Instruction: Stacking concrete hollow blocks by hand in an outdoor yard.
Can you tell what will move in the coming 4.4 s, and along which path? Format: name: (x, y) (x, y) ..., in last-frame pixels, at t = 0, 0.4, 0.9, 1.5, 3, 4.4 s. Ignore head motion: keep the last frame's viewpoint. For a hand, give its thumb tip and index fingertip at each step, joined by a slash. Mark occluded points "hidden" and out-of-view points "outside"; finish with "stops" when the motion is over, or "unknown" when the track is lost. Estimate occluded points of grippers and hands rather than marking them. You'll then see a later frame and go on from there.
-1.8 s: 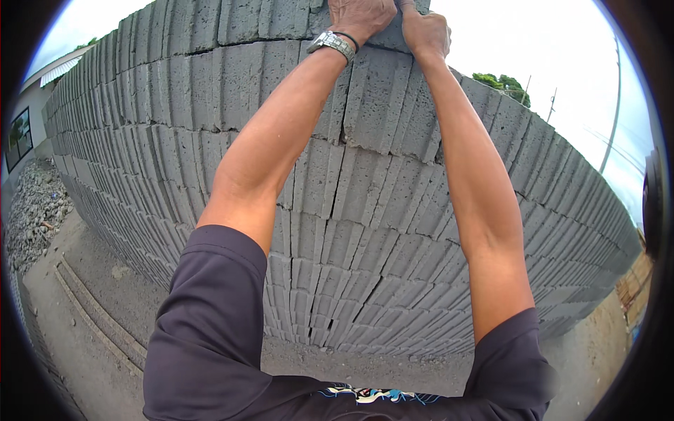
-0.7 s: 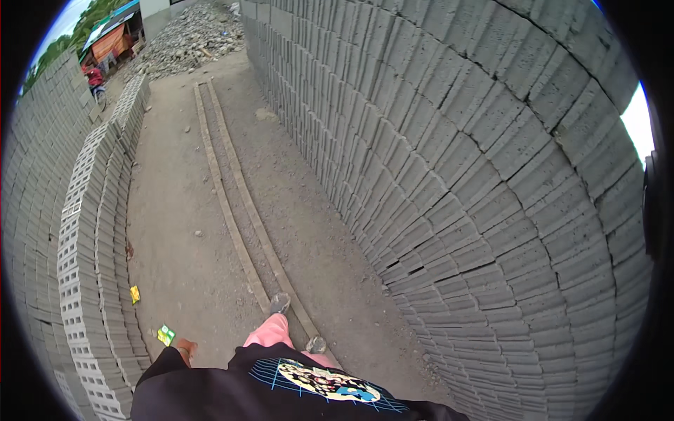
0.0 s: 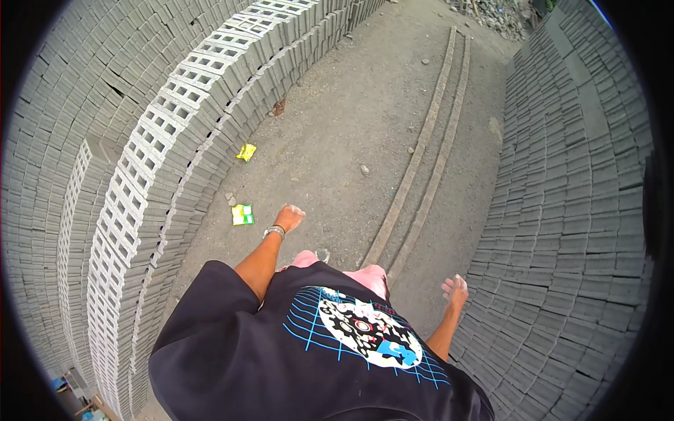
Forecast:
gray concrete hollow block: hidden outside outside outside outside (455, 199)
left hand: (304, 213)/(299, 213) (277, 169)/(278, 175) (301, 97)/(301, 102) outside outside (450, 206)/(457, 214)
right hand: (455, 276)/(452, 276) (398, 214)/(399, 216) (395, 35)/(396, 39) (414, 81)/(418, 85) (367, 38)/(361, 44) (421, 153)/(403, 191)

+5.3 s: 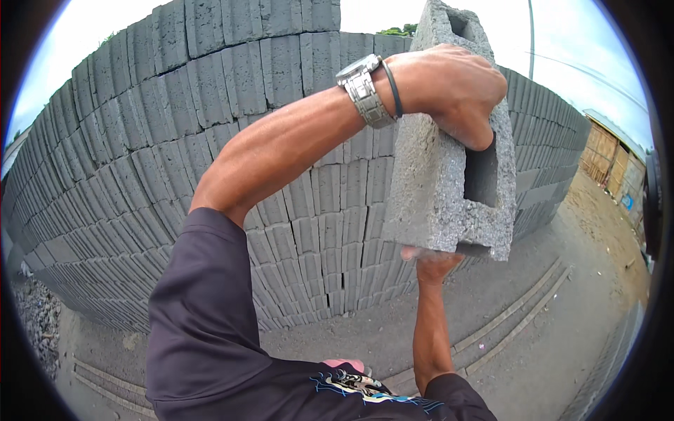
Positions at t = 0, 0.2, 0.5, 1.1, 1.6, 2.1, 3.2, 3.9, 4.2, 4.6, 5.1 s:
gray concrete hollow block: (453, 142) (433, 52) (363, 9) (341, 22) (344, 16) hidden hidden hidden hidden hidden hidden
left hand: (456, 123)/(448, 111) (428, 15)/(422, 11) outside outside outside (354, 410)/(346, 412) unknown
right hand: (394, 247)/(435, 219) (411, 111)/(434, 90) outside outside (344, 4)/outside (346, 123)/(343, 113) outside outside outside unknown

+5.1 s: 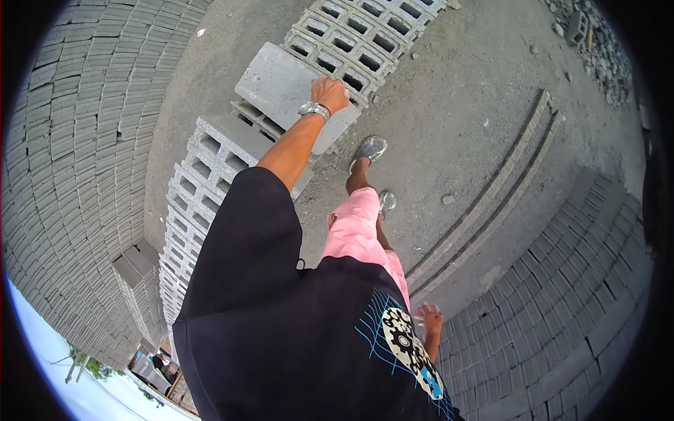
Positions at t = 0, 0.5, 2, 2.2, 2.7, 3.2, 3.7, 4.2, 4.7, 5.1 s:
gray concrete hollow block: (290, 93) (295, 99) (379, 161) (437, 208) (406, 335) (364, 367) (326, 403) (309, 420) outside outside
left hand: (347, 91)/(338, 86) (331, 92)/(322, 82) (356, 144)/(346, 137) (412, 176)/(404, 171) (427, 311)/(424, 299) (376, 356)/(383, 346) (329, 394)/(337, 391) (309, 418)/(312, 418) outside outside
right hand: (427, 301)/(426, 299) (409, 326)/(404, 328) (372, 300)/(367, 298) (347, 301)/(342, 296) (275, 316)/(273, 309) (296, 365)/(294, 360) (310, 391)/(308, 389) (306, 408)/(303, 405) outside outside

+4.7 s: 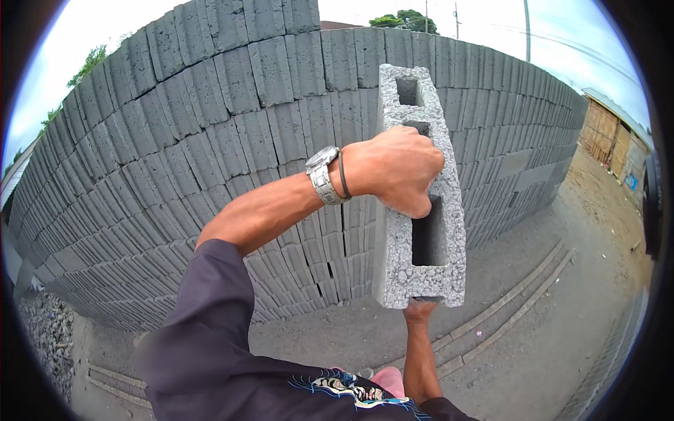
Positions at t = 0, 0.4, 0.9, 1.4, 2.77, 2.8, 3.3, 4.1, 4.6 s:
gray concrete hollow block: (421, 189) (396, 29) (338, 20) (325, 16) hidden hidden hidden hidden hidden
left hand: (412, 195)/(396, 174) outside outside (313, 45)/(304, 27) outside outside outside unknown
right hand: (395, 288)/(417, 270) (400, 50)/(399, 53) outside outside (315, 416)/(314, 412) (301, 416)/(302, 411) outside outside outside

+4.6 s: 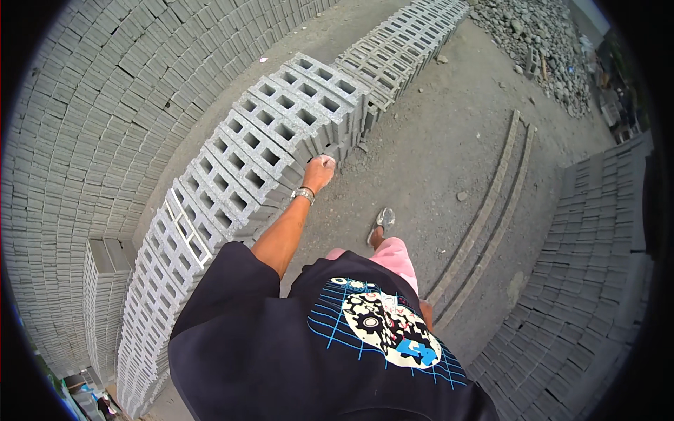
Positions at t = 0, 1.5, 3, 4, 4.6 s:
gray concrete hollow block: (327, 77) (409, 156) outside hidden hidden
left hand: (328, 161)/(327, 162) (399, 139)/(390, 132) outside unknown
right hand: (415, 299)/(415, 298) (345, 307)/(339, 307) outside unknown

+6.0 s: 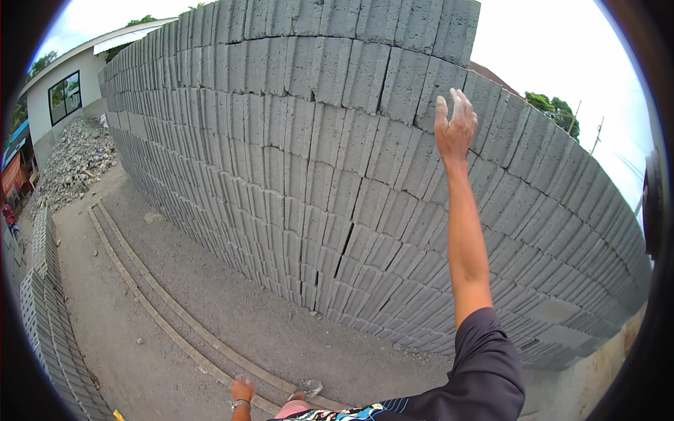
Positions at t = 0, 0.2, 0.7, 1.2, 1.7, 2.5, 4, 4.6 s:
left hand: (249, 381)/(244, 377) outside outside outside (92, 378)/(97, 381) (39, 289)/(40, 291) (38, 288)/(35, 291) (40, 278)/(38, 282)
right hand: (440, 106)/(454, 96) (354, 316)/(361, 309) (283, 397)/(289, 396) (135, 338)/(142, 338) (123, 315)/(128, 317) (89, 287)/(93, 290) (75, 329)/(79, 331) (72, 290)/(73, 296)

